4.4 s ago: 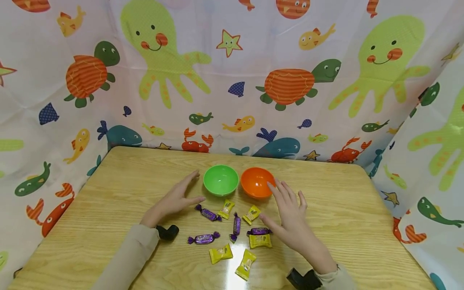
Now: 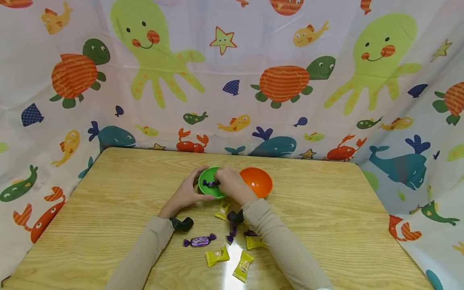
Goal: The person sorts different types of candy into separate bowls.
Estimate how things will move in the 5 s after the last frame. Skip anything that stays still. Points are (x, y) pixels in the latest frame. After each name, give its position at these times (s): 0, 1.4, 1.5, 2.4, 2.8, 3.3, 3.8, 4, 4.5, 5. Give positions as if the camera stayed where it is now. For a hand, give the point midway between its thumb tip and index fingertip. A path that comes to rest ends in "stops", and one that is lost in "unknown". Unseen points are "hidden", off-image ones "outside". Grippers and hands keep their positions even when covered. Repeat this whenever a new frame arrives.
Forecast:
purple wrapped candy: (200, 241) (200, 241) (199, 241) (198, 240) (198, 235) (203, 201) (213, 183) (214, 185) (214, 188) (212, 189)
right hand: (222, 183) (205, 232) (204, 236) (204, 239) (206, 233) (210, 202) (218, 183) (219, 184) (219, 189) (222, 191)

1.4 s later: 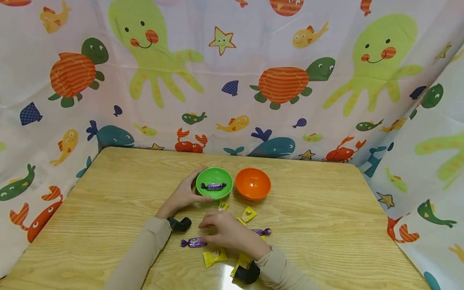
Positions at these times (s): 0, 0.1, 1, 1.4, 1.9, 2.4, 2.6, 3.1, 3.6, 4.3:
purple wrapped candy: (196, 242) (196, 242) (195, 241) (195, 235) (201, 202) (211, 184) (212, 185) (212, 189) stops
right hand: (202, 233) (201, 237) (202, 240) (203, 234) (208, 203) (216, 184) (217, 185) (218, 190) (220, 191) (217, 187)

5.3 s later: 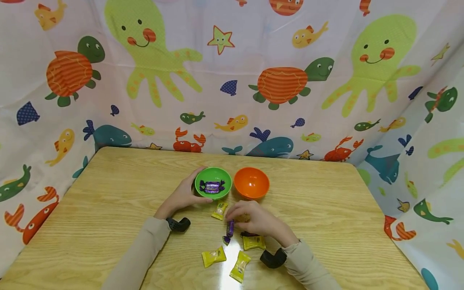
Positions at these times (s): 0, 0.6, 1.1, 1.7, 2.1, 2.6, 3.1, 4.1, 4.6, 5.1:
purple wrapped candy: (230, 230) (228, 234) (225, 233) (222, 219) (216, 194) (212, 181) (210, 185) stops
right hand: (232, 221) (231, 227) (229, 228) (227, 216) (222, 193) (218, 179) (217, 182) (240, 181) (260, 205) (258, 228)

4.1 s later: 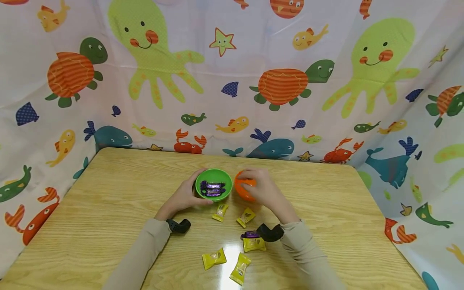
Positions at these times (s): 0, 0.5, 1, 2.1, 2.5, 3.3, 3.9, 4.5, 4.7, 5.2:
purple wrapped candy: (252, 234) (252, 234) (254, 234) (253, 232) (252, 228) (218, 186) (212, 187) stops
right hand: (241, 182) (261, 206) (259, 230) (258, 229) (257, 225) (227, 186) (219, 189) (217, 189) (218, 187) (226, 188)

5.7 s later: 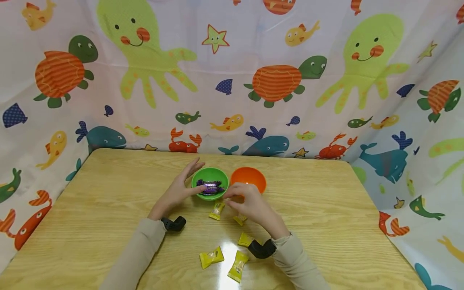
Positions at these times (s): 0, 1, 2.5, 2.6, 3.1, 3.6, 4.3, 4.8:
yellow wrapped candy: (217, 210) (217, 210) (227, 224) (230, 223) (241, 211) (253, 185) (249, 187) (247, 188)
left hand: (205, 171) (231, 160) (247, 173) (248, 175) (250, 180) (251, 182) (255, 184) (254, 183)
right hand: (226, 200) (222, 213) (232, 221) (235, 221) (247, 210) (257, 187) (253, 185) (252, 185)

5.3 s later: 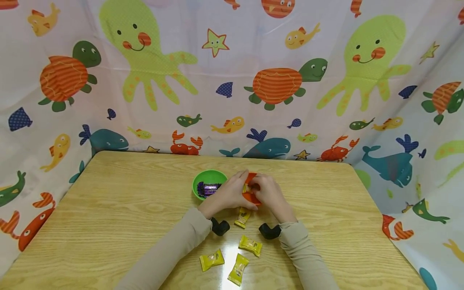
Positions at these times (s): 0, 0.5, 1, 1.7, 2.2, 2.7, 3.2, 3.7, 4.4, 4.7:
yellow wrapped candy: (243, 217) (243, 217) (243, 217) (241, 223) (241, 229) (242, 231) (247, 227) (258, 192) (254, 198) (254, 199)
right hand: (252, 187) (256, 185) (253, 215) (245, 222) (244, 231) (245, 233) (248, 228) (259, 193) (255, 197) (255, 198)

